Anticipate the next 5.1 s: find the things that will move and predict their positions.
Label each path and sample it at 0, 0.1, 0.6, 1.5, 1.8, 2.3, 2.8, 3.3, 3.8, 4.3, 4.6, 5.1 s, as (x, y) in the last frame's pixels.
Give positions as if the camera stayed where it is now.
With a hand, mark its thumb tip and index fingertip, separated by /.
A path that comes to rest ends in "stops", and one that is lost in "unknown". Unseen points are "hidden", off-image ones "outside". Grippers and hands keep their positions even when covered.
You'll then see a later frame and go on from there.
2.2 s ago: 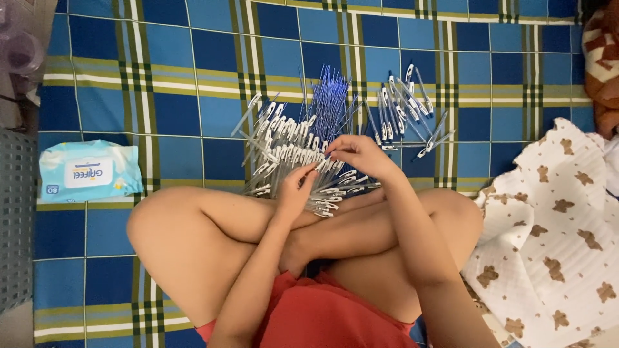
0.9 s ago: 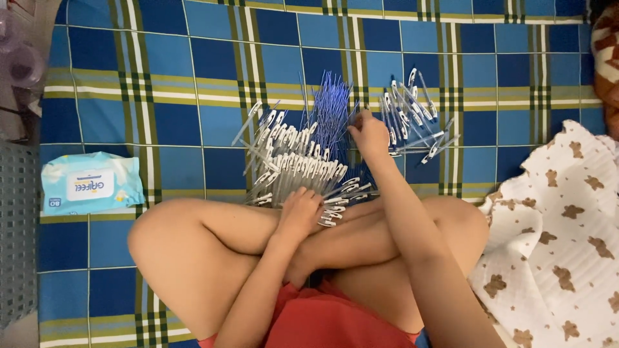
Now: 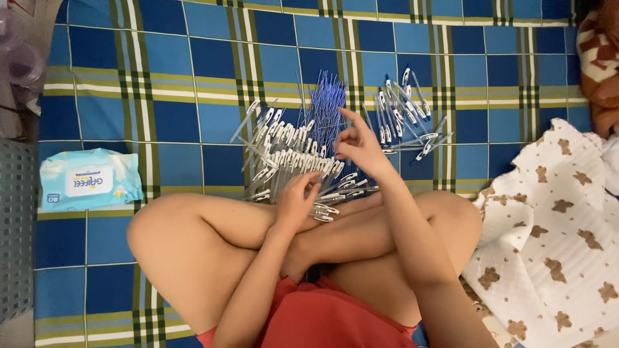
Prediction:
clear pen barrel with white clip: (311, 181) (311, 181) (311, 180) (309, 179) (309, 179) (311, 179) (312, 179) (318, 175) (404, 113) hidden hidden hidden
clear pen barrel with white clip: hidden hidden hidden hidden hidden hidden hidden hidden (313, 210) (313, 205) (319, 188) (305, 176)
thin blue ink refill: (339, 133) (339, 133) (338, 135) (342, 133) (343, 145) (332, 160) (329, 162) (322, 170) hidden hidden hidden hidden
left hand: (320, 186)/(320, 174) (320, 185)/(321, 174) (318, 184)/(319, 173) (319, 181)/(317, 171) (318, 182)/(316, 171) (316, 183)/(318, 172) (317, 182)/(319, 173) (318, 182)/(318, 173) (321, 216)/(322, 206) (322, 215)/(320, 212) (326, 191)/(325, 183) (313, 178)/(308, 172)
right hand: (338, 147)/(339, 109) (336, 145)/(345, 104) (335, 141)/(335, 118) (357, 149)/(362, 140) (362, 147)/(356, 146) (349, 155)/(341, 154) (338, 153)/(339, 155) (330, 156)/(326, 157) (403, 120)/(410, 117) (346, 149)/(346, 146) (345, 149)/(345, 146) (343, 162)/(346, 161)

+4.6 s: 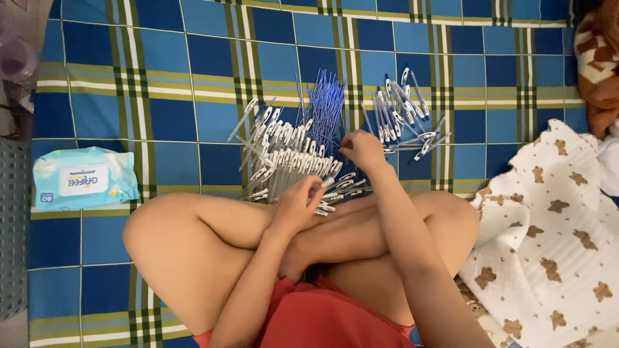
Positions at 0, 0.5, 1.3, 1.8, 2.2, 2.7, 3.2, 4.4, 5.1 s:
clear pen barrel with white clip: (317, 189) (303, 176) (296, 170) (286, 168) (287, 168) (288, 168) (294, 163) (305, 173) (308, 174)
thin blue ink refill: (337, 143) (342, 151) (309, 171) (313, 174) (313, 174) (310, 173) (309, 161) hidden hidden
left hand: (325, 191)/(323, 183) (311, 178)/(306, 172) (309, 170)/(303, 167) (288, 162)/(288, 159) (290, 163)/(289, 160) (290, 162)/(289, 160) (302, 165)/(298, 157) (312, 172)/(313, 162) (314, 174)/(314, 163)
right hand: (343, 149)/(343, 146) (341, 162)/(345, 161) (306, 172)/(304, 169) (322, 177)/(318, 174) (322, 175)/(317, 174) (318, 174)/(312, 174) (319, 163)/(316, 161) (346, 132)/(346, 130) (328, 146)/(321, 139)

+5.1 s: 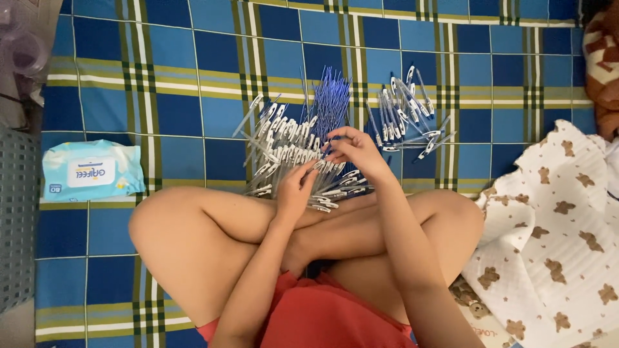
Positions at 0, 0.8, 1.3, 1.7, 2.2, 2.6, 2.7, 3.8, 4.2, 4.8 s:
clear pen barrel with white clip: (311, 171) (309, 169) (309, 171) (330, 154) hidden hidden hidden hidden hidden hidden
clear pen barrel with white clip: hidden hidden hidden hidden (311, 202) (315, 186) (317, 177) (307, 172) stops
thin blue ink refill: hidden hidden hidden hidden hidden (349, 123) (349, 124) (342, 123) (342, 129) (326, 146)
left hand: (317, 171)/(317, 160) (314, 169)/(314, 159) (310, 169)/(314, 163) (320, 180)/(309, 154) (321, 211)/(315, 208) (327, 188)/(325, 178) (325, 181)/(320, 168) (315, 174)/(310, 162) stops
right hand: (332, 143)/(326, 136) (321, 150)/(330, 157) (315, 150)/(313, 157) (348, 143)/(344, 139) (369, 121)/(370, 118) (350, 136)/(351, 126) (350, 135)/(351, 126) (342, 121)/(339, 121) (345, 136)/(342, 125) (328, 141)/(326, 133)

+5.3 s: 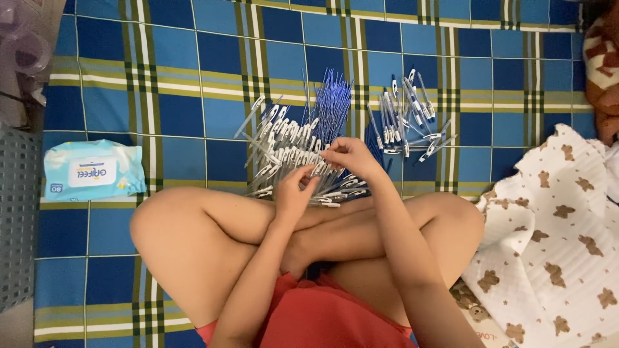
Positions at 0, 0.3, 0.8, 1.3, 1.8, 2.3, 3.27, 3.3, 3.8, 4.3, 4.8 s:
clear pen barrel with white clip: (310, 173) (311, 174) (402, 138) (405, 145) stops
clear pen barrel with white clip: hidden hidden (264, 175) (265, 170) (293, 156) (291, 163) (299, 170) stops
thin blue ink refill: hidden hidden hidden hidden (350, 126) (345, 122) (334, 132) (334, 132) (323, 142) (325, 141) hidden
left hand: (317, 178)/(315, 167) (319, 176)/(316, 169) (272, 186)/(268, 186) (277, 175)/(273, 177) (282, 167)/(278, 154) (290, 164)/(278, 148) (308, 172)/(307, 161) (308, 172)/(307, 161) (306, 169)/(303, 158) stops
right hand: (321, 152)/(327, 158) (314, 166)/(310, 154) (389, 128)/(392, 118) (345, 140)/(344, 138) (352, 137)/(351, 130) (344, 131)/(344, 120) (336, 125)/(339, 114) (335, 125)/(339, 114) (331, 131)/(333, 120) (332, 130)/(336, 119) (340, 124)/(333, 116)

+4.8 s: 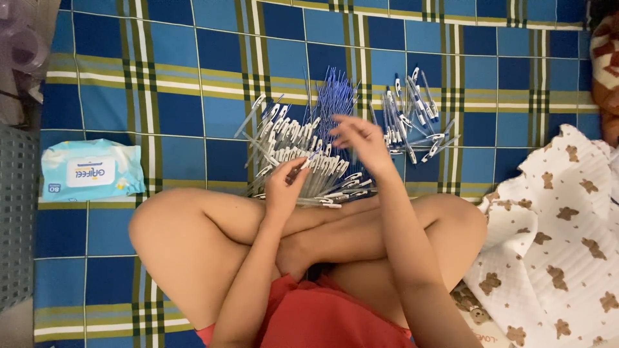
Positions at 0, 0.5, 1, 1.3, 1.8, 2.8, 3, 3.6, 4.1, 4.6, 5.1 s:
clear pen barrel with white clip: (299, 170) (302, 171) (304, 173) (304, 173) (305, 175) (306, 172) (348, 135) hidden hidden hidden hidden
clear pen barrel with white clip: hidden hidden hidden hidden hidden hidden hidden (306, 197) (295, 169) stops
thin blue ink refill: hidden hidden hidden hidden hidden hidden hidden (345, 140) (337, 143) (330, 138) (332, 145)
left hand: (306, 168)/(305, 158) (310, 170)/(309, 158) (312, 172)/(312, 162) (312, 174)/(312, 163) (315, 177)/(313, 165) (313, 173)/(309, 164) (323, 188)/(319, 166) (320, 203)/(318, 198) (300, 168)/(303, 165) (306, 168)/(301, 162) (302, 169)/(297, 162)
right hand: (341, 124)/(334, 117) (343, 148)/(345, 145) (349, 148)/(351, 141) (344, 149)/(346, 138) (330, 150)/(325, 144) (310, 165)/(307, 156) (369, 119)/(368, 104) (351, 140)/(348, 136) (346, 143)/(346, 141) (342, 137)/(342, 136) (351, 137)/(348, 138)

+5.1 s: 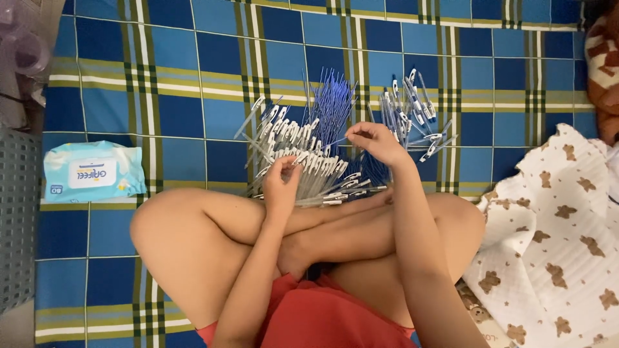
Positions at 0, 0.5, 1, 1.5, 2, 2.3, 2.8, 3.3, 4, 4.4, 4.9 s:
clear pen barrel with white clip: (292, 167) (293, 167) (301, 171) (305, 172) stops
left hand: (301, 168)/(296, 161) (303, 169)/(299, 161) (310, 173)/(306, 166) (312, 175)/(308, 167) (312, 174)/(309, 167) (311, 173)/(308, 165) (311, 173)/(308, 165) (311, 174)/(307, 168) (312, 173)/(310, 167) stops
right hand: (349, 136)/(346, 137) (346, 139)/(344, 140) (337, 138)/(337, 133) (360, 156)/(363, 162) (334, 157)/(328, 153) (332, 155)/(327, 151) (330, 160)/(324, 156) (323, 144)/(318, 151) (320, 145)/(327, 151) (323, 140)/(323, 137) (321, 144)/(319, 144)

